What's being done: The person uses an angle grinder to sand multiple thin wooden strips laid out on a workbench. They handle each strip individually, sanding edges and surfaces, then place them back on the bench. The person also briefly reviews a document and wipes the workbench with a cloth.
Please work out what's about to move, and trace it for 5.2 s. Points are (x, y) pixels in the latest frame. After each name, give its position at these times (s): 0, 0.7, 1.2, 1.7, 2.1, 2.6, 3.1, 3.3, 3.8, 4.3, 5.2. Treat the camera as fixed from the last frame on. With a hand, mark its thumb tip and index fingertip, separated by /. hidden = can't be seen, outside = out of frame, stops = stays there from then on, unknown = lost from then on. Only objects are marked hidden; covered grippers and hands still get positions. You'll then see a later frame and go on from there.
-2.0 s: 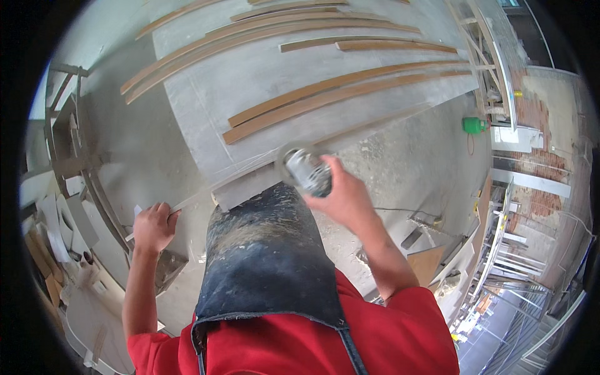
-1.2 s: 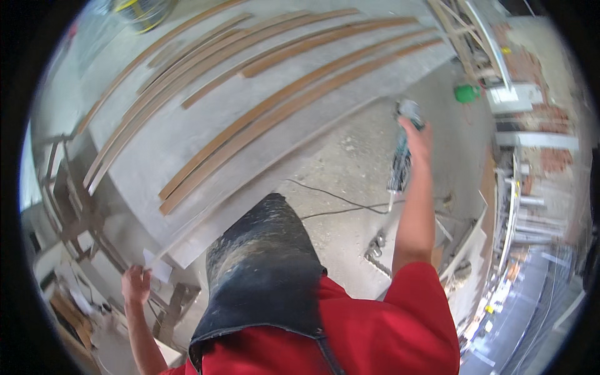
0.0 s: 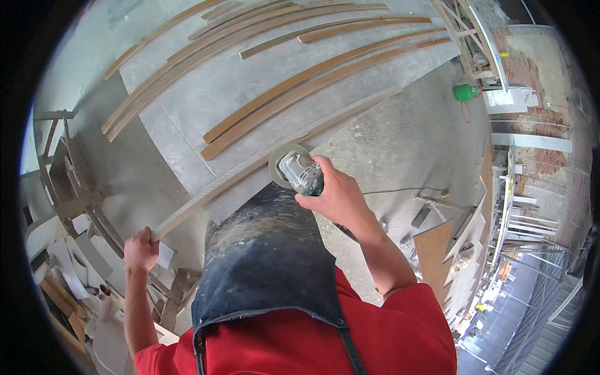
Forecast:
angle grinder: (303, 173) (312, 166) (331, 154) (306, 171) (335, 154) (315, 164) (362, 156) (357, 163) (384, 194) (420, 162) (419, 143)
long thin wooden strip: (258, 160) (266, 155) (266, 157) (261, 164) (261, 161) (264, 161) (261, 156) (253, 153) (265, 147) (301, 138) (307, 138)
left hand: (154, 240)/(148, 240) (154, 241)/(148, 243) (155, 244)/(148, 246) (153, 245)/(147, 246) (152, 243)/(148, 245) (151, 245)/(146, 245) (146, 244)/(141, 243) (139, 244)/(135, 242) (210, 188)/(203, 164) (344, 124)/(349, 103) (347, 131)/(352, 114)
right hand: (300, 197)/(315, 159) (309, 189)/(324, 154) (327, 176)/(343, 144) (306, 195)/(320, 158) (329, 176)/(347, 143) (315, 187)/(328, 153) (350, 162)/(372, 141) (342, 172)/(365, 151) (388, 178)/(387, 171) (424, 143)/(411, 148) (417, 128)/(404, 133)

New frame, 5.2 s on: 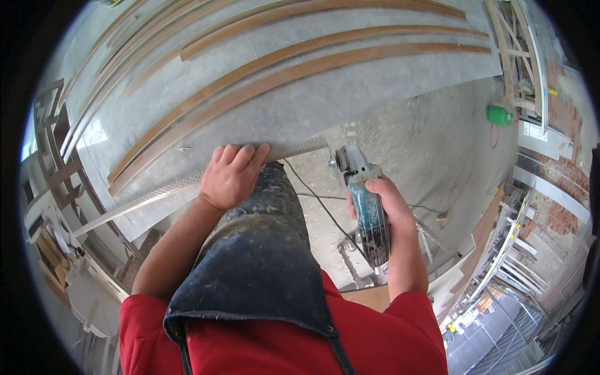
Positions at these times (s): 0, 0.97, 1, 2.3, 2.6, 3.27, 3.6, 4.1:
angle grinder: (366, 202) (369, 226) (369, 228) (275, 283) (268, 267) (244, 253) stops
long thin wooden strip: (192, 182) (168, 191) (159, 197) hidden (80, 128) (108, 129) stops
left hand: (259, 168)/(267, 147) (230, 182)/(232, 161) (216, 187)/(217, 166) unknown
right hand: (367, 181)/(354, 177) (388, 201)/(366, 207) (391, 205)/(367, 210) (306, 286)/(284, 260) (293, 260)/(272, 244) (253, 232)/(237, 231) stops

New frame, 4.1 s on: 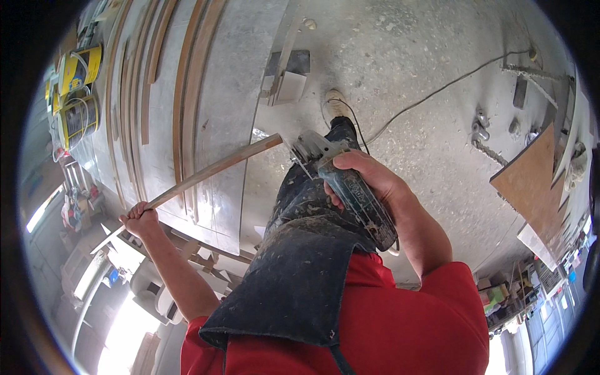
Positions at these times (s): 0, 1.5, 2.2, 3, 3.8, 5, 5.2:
angle grinder: (347, 190) (400, 118) (413, 89) (413, 107) (433, 90) (434, 96) (426, 91)
long thin wooden strip: (178, 189) (117, 30) (182, 32) (179, 24) stops
short wide wooden strip: (159, 33) (159, 33) (159, 33) hidden (81, 141) (151, 53) (161, 54)
left hand: (119, 219)/(130, 218) (144, 82)/(142, 89) (198, 47)/(187, 47) outside/(181, 2) (74, 228)/(71, 221) (179, 64)/(172, 56) (188, 64)/(182, 62)
right hand: (337, 158)/(326, 171) (405, 83)/(382, 96) (418, 54)/(394, 73) (426, 76)/(401, 85) (447, 49)/(416, 65) (450, 64)/(419, 74) (440, 55)/(411, 71)

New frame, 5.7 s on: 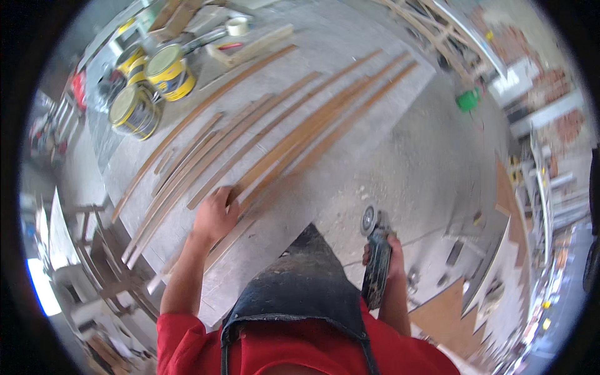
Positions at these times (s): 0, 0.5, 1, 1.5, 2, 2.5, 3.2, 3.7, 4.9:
angle grinder: (377, 258) (355, 264) (352, 266) (355, 261) (357, 260) (359, 270) (337, 276) (340, 273) (330, 268)
short wide wooden strip: (248, 178) (227, 230) (220, 233) (219, 235) (215, 230) (120, 209) (172, 219) (174, 225) (171, 234)
left hand: (237, 202)/(232, 193) (207, 250)/(196, 246) (199, 244)/(185, 238) (202, 244)/(188, 239) (196, 241)/(185, 236) (57, 123)/(60, 143) (99, 192)/(114, 195) (111, 202)/(119, 202) (108, 213)/(121, 217)
right hand: (393, 234)/(372, 237) (368, 239)/(346, 246) (357, 244)/(340, 252) (357, 241)/(342, 247) (360, 238)/(345, 247) (369, 247)/(350, 255) (337, 255)/(324, 260) (340, 255)/(326, 258) (326, 244)/(316, 252)

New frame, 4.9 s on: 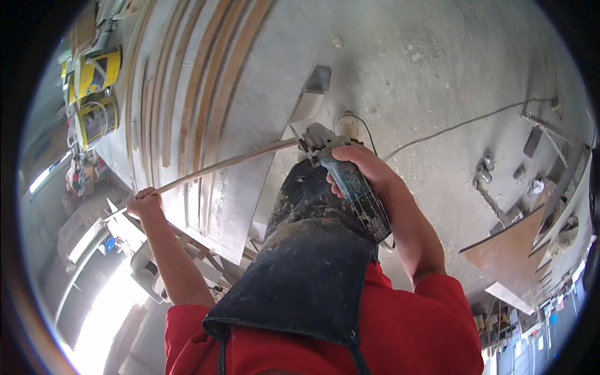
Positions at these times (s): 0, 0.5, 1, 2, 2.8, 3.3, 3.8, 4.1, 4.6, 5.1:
angle grinder: (349, 183) (388, 175) (408, 183) (407, 180) (415, 181) (423, 175) (431, 156) (424, 167) (367, 225) (287, 276)
short wide wooden strip: (195, 175) (106, 239) (163, 76) (174, 95) stops
narrow thin wooden strip: (172, 75) (172, 75) (172, 75) (185, 17) (42, 268) (159, 168) (228, 191) (239, 196) (225, 215) (220, 235)
left hand: (127, 203)/(136, 199) (48, 248)/(55, 245) (154, 99)/(149, 105) (190, 81)/(190, 74) unknown
right hand: (336, 149)/(330, 159) (392, 143)/(377, 156) (423, 156)/(401, 159) (425, 157)/(401, 159) (438, 156)/(410, 156) (444, 141)/(415, 143) (451, 121)/(417, 135) (446, 125)/(410, 141) (381, 215)/(356, 203) (272, 284)/(278, 244)

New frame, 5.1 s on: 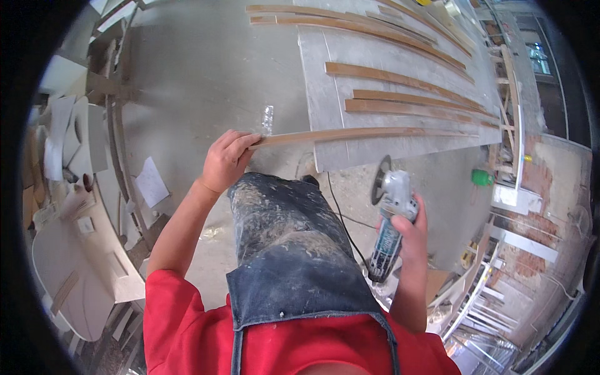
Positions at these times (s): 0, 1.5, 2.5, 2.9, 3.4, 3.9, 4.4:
angle grinder: (392, 220) (408, 184) (344, 171) (403, 170) (436, 184) (401, 187) (344, 171)
narrow thin wooden strip: (366, 133) (374, 141) (382, 135) (366, 139) (375, 137) stops
left hand: (253, 148)/(259, 136) (308, 160)/(310, 149) (311, 155)/(313, 146) (302, 158)/(303, 151) (271, 159)/(272, 157) (258, 166)/(255, 145) (259, 162)/(242, 163)
right hand: (394, 217)/(404, 189) (397, 185)/(419, 165) (340, 199)/(353, 153) (392, 180)/(411, 154) (434, 166)/(444, 162) (390, 195)/(408, 169) (345, 195)/(361, 158)

